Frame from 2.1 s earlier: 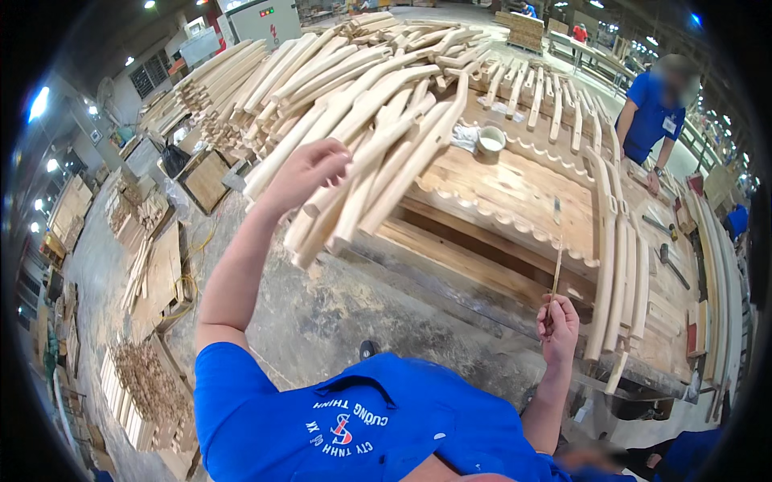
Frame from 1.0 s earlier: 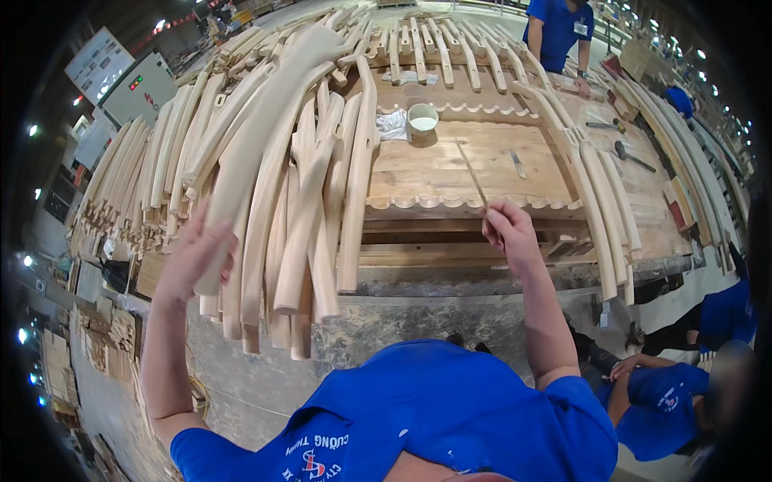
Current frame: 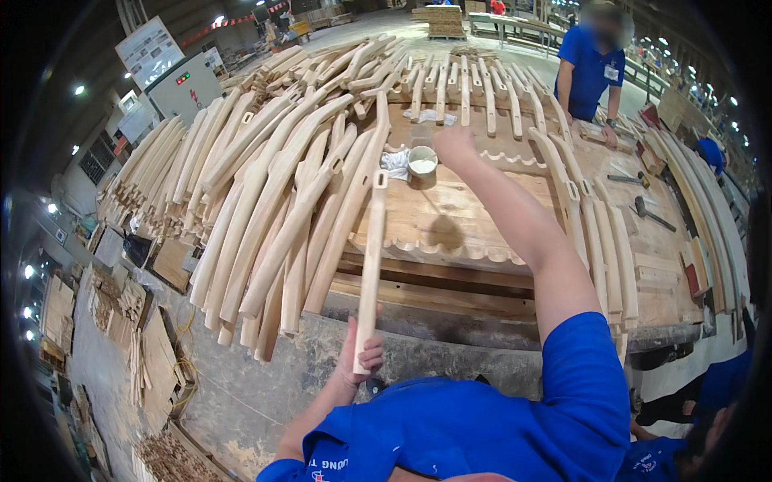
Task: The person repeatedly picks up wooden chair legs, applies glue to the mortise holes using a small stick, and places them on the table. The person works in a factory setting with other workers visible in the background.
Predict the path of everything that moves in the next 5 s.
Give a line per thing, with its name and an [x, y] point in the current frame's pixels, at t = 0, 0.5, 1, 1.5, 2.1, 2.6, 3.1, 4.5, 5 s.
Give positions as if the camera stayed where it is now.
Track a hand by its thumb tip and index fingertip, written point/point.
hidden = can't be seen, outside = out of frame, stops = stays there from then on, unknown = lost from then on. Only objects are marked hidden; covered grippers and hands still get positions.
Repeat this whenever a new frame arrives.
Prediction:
thin wooden glue stick: [431, 149] [442, 160] [443, 163] [437, 162] [440, 160] [411, 175] [407, 188] [410, 178] [376, 180]
curved wooden chair leg: [372, 271] [382, 271] [380, 271] [373, 275] [374, 277] [370, 279] [370, 280] [365, 279] [345, 283]
left hand: [349, 317]/[379, 308] [367, 330]/[394, 328] [368, 328]/[396, 332] [368, 327]/[398, 337] stops
right hand: [446, 146]/[444, 146] [460, 172]/[461, 171] [460, 174]/[462, 175] [454, 171]/[457, 170] [455, 165]/[455, 163] [429, 174]/[435, 176] [429, 185]/[434, 185] [435, 173]/[439, 174] [385, 172]/[388, 172]

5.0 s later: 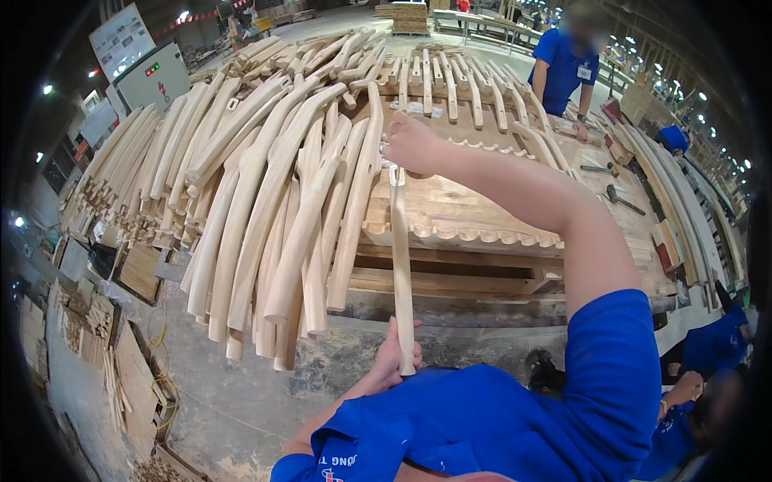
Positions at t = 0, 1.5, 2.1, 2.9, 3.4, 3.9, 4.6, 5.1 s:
thin wooden glue stick: [393, 165] [606, 316] [653, 345] [644, 323] [617, 304] [588, 306] [549, 294] [488, 270]
curved wooden chair leg: [402, 268] [620, 290] [682, 322] hidden hidden hidden hidden hidden
curved wooden chair leg: [234, 133] [234, 133] [234, 133] [234, 133] [234, 133] [234, 133] [234, 133] [245, 116]
left hand: [391, 318]/[419, 325] [511, 321]/[510, 303] [598, 368]/[599, 346] [527, 375]/[526, 367] [461, 372]/[459, 363] [478, 377]/[475, 373] [466, 387]/[466, 344] [216, 158]/[210, 147]
right hand: [403, 158]/[406, 158] [588, 342]/[579, 339] [639, 375]/[628, 374] [631, 358]/[623, 355] [605, 345]/[595, 342] [578, 343]/[567, 342] [547, 332]/[531, 333] [483, 310]/[463, 308]

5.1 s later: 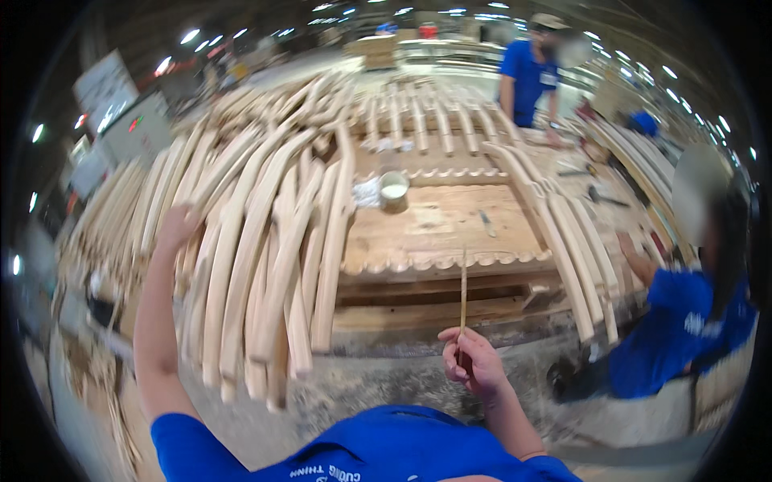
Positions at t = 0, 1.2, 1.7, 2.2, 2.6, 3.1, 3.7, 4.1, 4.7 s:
thin wooden glue stick: [463, 296] [520, 229] [476, 174] [401, 186] [413, 190] [416, 183] [413, 181] [408, 187] [409, 198]
curved wooden chair leg: [221, 171] [375, 203] [399, 237] [409, 296] stops
left hand: [197, 213]/[192, 203] [323, 211]/[358, 192] [373, 300]/[355, 263] [410, 352]/[394, 331] [414, 352]/[407, 343] [412, 340]/[415, 340] [409, 345]/[419, 352] stops
right hand: [463, 335]/[443, 336] [515, 266]/[500, 263] [492, 183]/[487, 183] [410, 173]/[409, 172] [431, 193]/[434, 195] [433, 189]/[436, 191] [433, 186]/[433, 187] [433, 188]/[433, 192] [432, 197]/[438, 197]

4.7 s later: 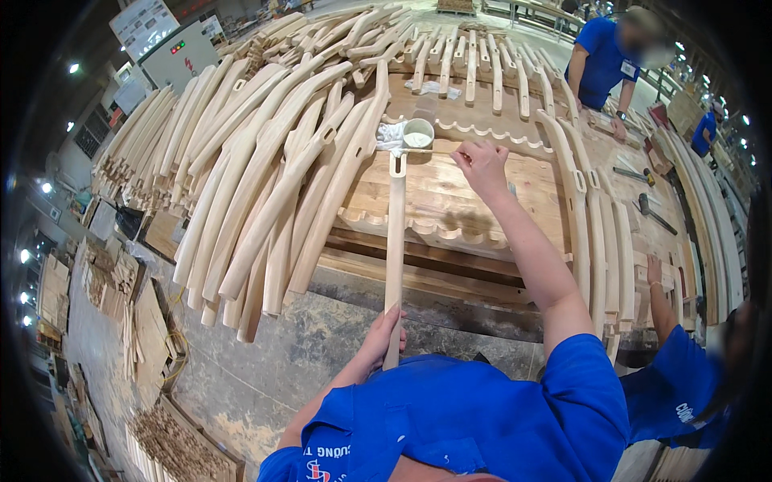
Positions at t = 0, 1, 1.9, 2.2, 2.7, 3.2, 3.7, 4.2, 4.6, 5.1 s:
thin wooden glue stick: [427, 152] [429, 173] [428, 152] [428, 158] [429, 153] [396, 163] [406, 146] [434, 152] [430, 155] [428, 169]
left hand: [394, 306]/[404, 316] [388, 306]/[400, 316] [387, 307]/[398, 317] [387, 307]/[399, 317] [393, 309]/[399, 310] [402, 310]/[397, 295] [397, 306]/[399, 295] [389, 305]/[396, 302] [384, 305]/[391, 308] [383, 304]/[391, 308]
right hand: [453, 155]/[460, 157] [454, 173]/[462, 175] [455, 157]/[462, 161] [453, 163]/[462, 165] [456, 143]/[462, 140] [399, 142]/[404, 143] [422, 129]/[422, 125] [465, 153]/[465, 153] [460, 154]/[461, 158] [458, 165]/[460, 170]

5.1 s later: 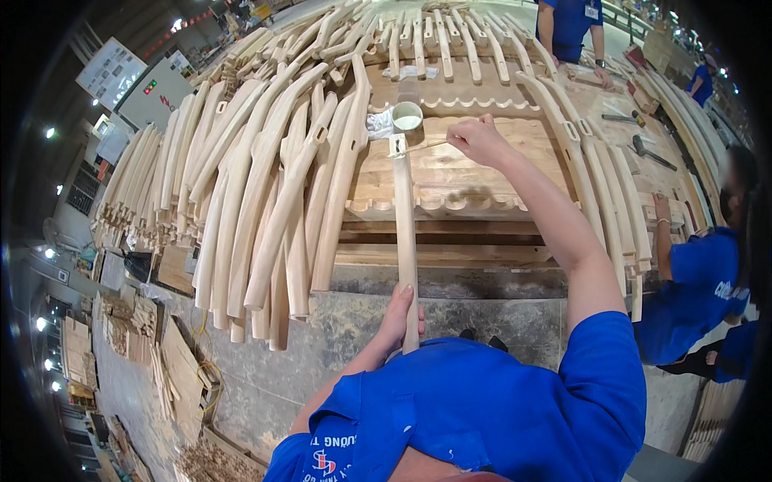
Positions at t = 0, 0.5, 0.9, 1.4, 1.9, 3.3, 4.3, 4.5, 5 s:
thin wooden glue stick: [423, 147] [431, 145] [453, 183] [648, 272] [660, 260] hidden [434, 126] [430, 125] [431, 113]
curved wooden chair leg: [405, 241] [401, 243] [411, 229] [534, 149] [546, 153] [553, 153] stops
curved wooden chair leg: hidden hidden hidden hidden hidden [182, 155] [200, 129] [190, 128] [249, 167]
left hand: [407, 287]/[415, 290] [402, 284]/[410, 289] [422, 302]/[414, 286] [543, 176]/[533, 159] [555, 175]/[529, 161] [227, 164]/[222, 159] [208, 155]/[201, 165] [183, 160]/[193, 174] [278, 248]/[275, 240]
right hand: [451, 137]/[455, 142] [462, 156]/[462, 160] [473, 217]/[471, 219] [640, 308]/[636, 307] [653, 295]/[651, 294] [527, 138]/[531, 141] [453, 132]/[453, 133] [449, 133]/[452, 134] [451, 119]/[451, 122]

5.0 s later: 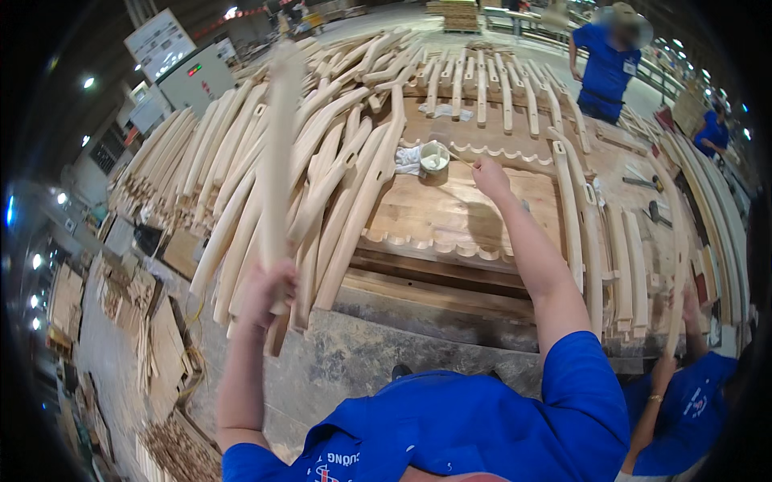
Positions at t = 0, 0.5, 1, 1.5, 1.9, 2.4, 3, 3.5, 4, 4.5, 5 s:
thin wooden glue stick: [457, 157] [449, 156] [457, 157] [457, 163] [427, 187] [424, 191] [425, 182] [425, 184] [429, 185] [422, 201] [426, 204]
curved wooden chair leg: [277, 181] [395, 260] [389, 272] [391, 277] [388, 282] stops
left hand: [290, 262]/[288, 254] [401, 349]/[395, 334] [391, 345]/[385, 328] [398, 354]/[389, 330] stops
right hand: [475, 166]/[475, 168] [469, 164]/[469, 162] [474, 168]/[475, 167] [472, 172]/[476, 175] [447, 189]/[461, 197] [441, 192]/[457, 193] [444, 187]/[455, 191] [447, 188]/[451, 189] [446, 186]/[450, 186] [447, 201]/[450, 200] [450, 205]/[454, 205]

